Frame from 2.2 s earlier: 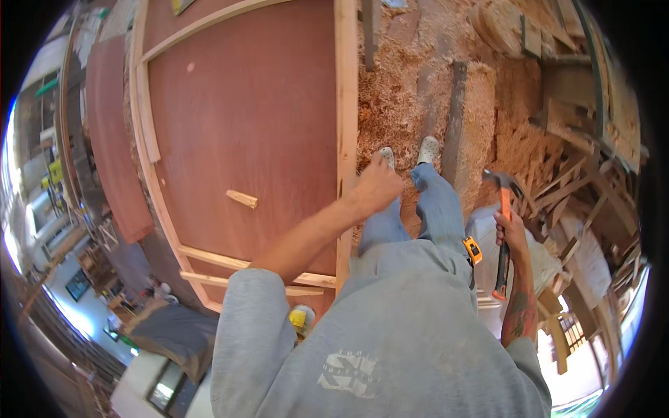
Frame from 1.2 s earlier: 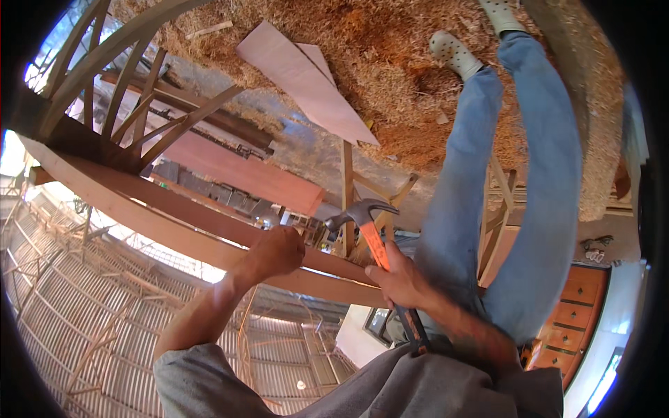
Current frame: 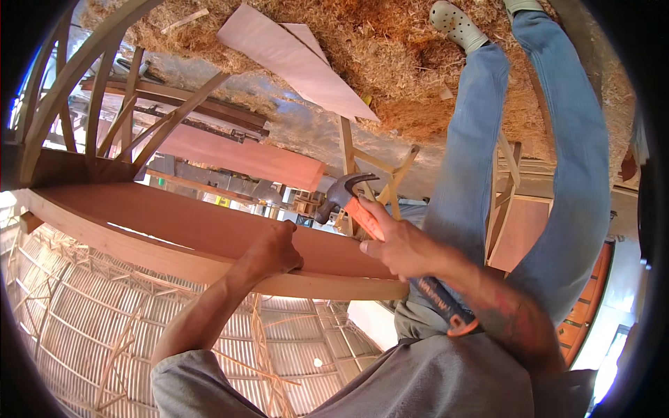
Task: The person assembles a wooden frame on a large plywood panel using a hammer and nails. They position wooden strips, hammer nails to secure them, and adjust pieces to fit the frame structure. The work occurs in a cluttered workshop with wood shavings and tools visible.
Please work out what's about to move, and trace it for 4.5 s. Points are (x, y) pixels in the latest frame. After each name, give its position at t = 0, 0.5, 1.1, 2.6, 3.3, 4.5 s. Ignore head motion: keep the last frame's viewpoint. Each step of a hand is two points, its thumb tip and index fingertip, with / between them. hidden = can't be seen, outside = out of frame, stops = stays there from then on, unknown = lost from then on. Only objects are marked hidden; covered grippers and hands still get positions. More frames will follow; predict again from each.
claw hammer with orange and black handle: (389, 242) (395, 255) (386, 257) (396, 235) (414, 212) (446, 191)
left hand: (297, 259)/(291, 228) (303, 260)/(300, 224) (297, 266)/(283, 221) (270, 285)/(270, 273) stops
right hand: (367, 248)/(369, 203) (373, 263)/(367, 220) (364, 263)/(354, 222) (376, 236)/(364, 194) (392, 225)/(390, 179) (427, 209)/(430, 163)

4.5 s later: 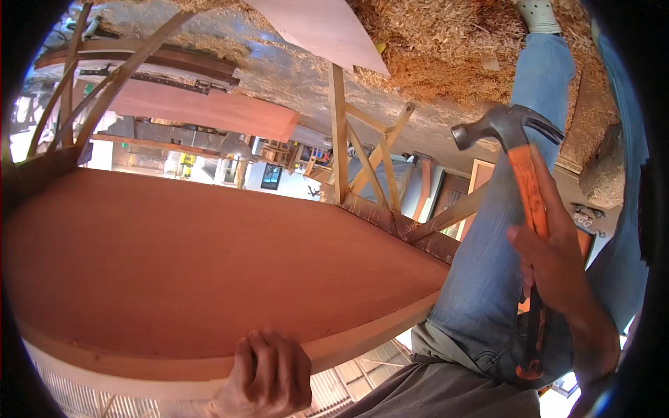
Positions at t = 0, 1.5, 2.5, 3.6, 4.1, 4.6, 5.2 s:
claw hammer with orange and black handle: (537, 228) (544, 177) (568, 172) (463, 285) (450, 293) (436, 319) (499, 257)
left hand: (281, 356)/(278, 342) (288, 356)/(297, 350) (297, 373)/(298, 357) (304, 357)/(295, 341) (302, 356)/(293, 342) (316, 360)/(294, 342) (335, 345)/(297, 335)
right hand: (511, 249)/(515, 173) (522, 182)/(542, 104) (540, 173)/(559, 110) (441, 339)/(422, 279) (445, 306)/(439, 249) (441, 319)/(437, 250) (486, 267)/(490, 181)

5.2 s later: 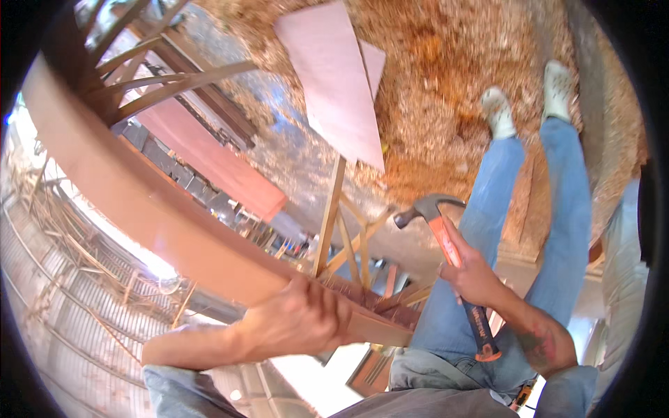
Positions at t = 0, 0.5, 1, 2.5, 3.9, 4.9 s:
left hand: (338, 321)/(312, 302) (323, 281)/(286, 267) (412, 278)/(391, 275) (391, 263)/(362, 257) (403, 244)/(376, 241) (407, 245)/(380, 239)

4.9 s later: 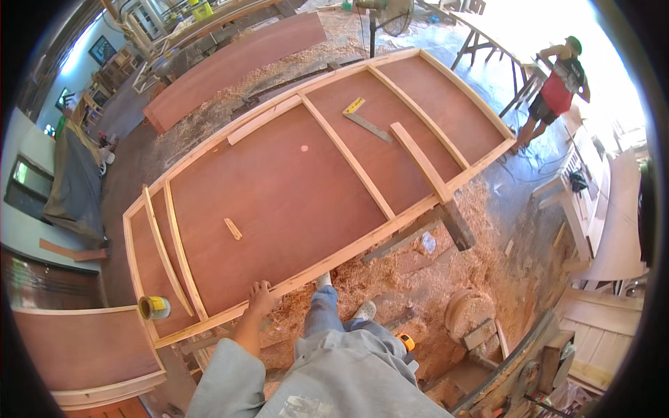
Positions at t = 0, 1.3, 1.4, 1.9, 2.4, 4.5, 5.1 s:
claw hammer with orange and black handle: hidden (422, 332) (408, 319) (284, 307) (296, 348) (186, 234) (149, 232)
left hand: (280, 301)/(268, 287) (281, 408)/(281, 409) outside (312, 404)/(319, 406) outside (146, 350)/(150, 351) (117, 234)/(117, 238)
right hand: (493, 398)/(506, 400) (418, 342)/(417, 340) (410, 331)/(408, 330) (281, 319)/(289, 310) (287, 355)/(294, 349) (182, 229)/(188, 226) (152, 229)/(151, 227)

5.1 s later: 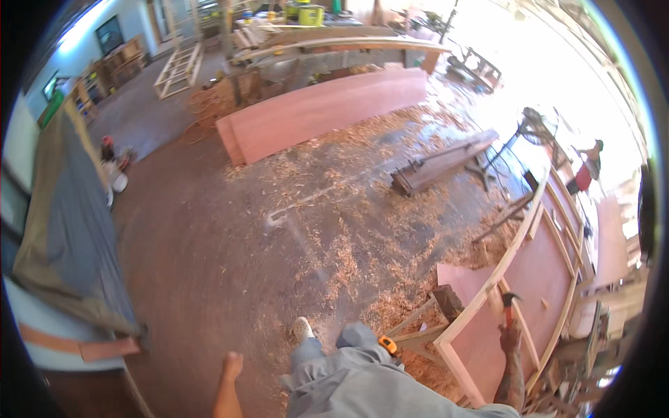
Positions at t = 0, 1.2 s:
claw hammer with orange and black handle: (509, 329) (426, 108)
long wooden strip with tapered end: (500, 319) (405, 133)
left hand: (240, 355)/(239, 359) (377, 80)/(384, 85)
right hand: (502, 327)/(511, 323) (435, 97)/(437, 97)

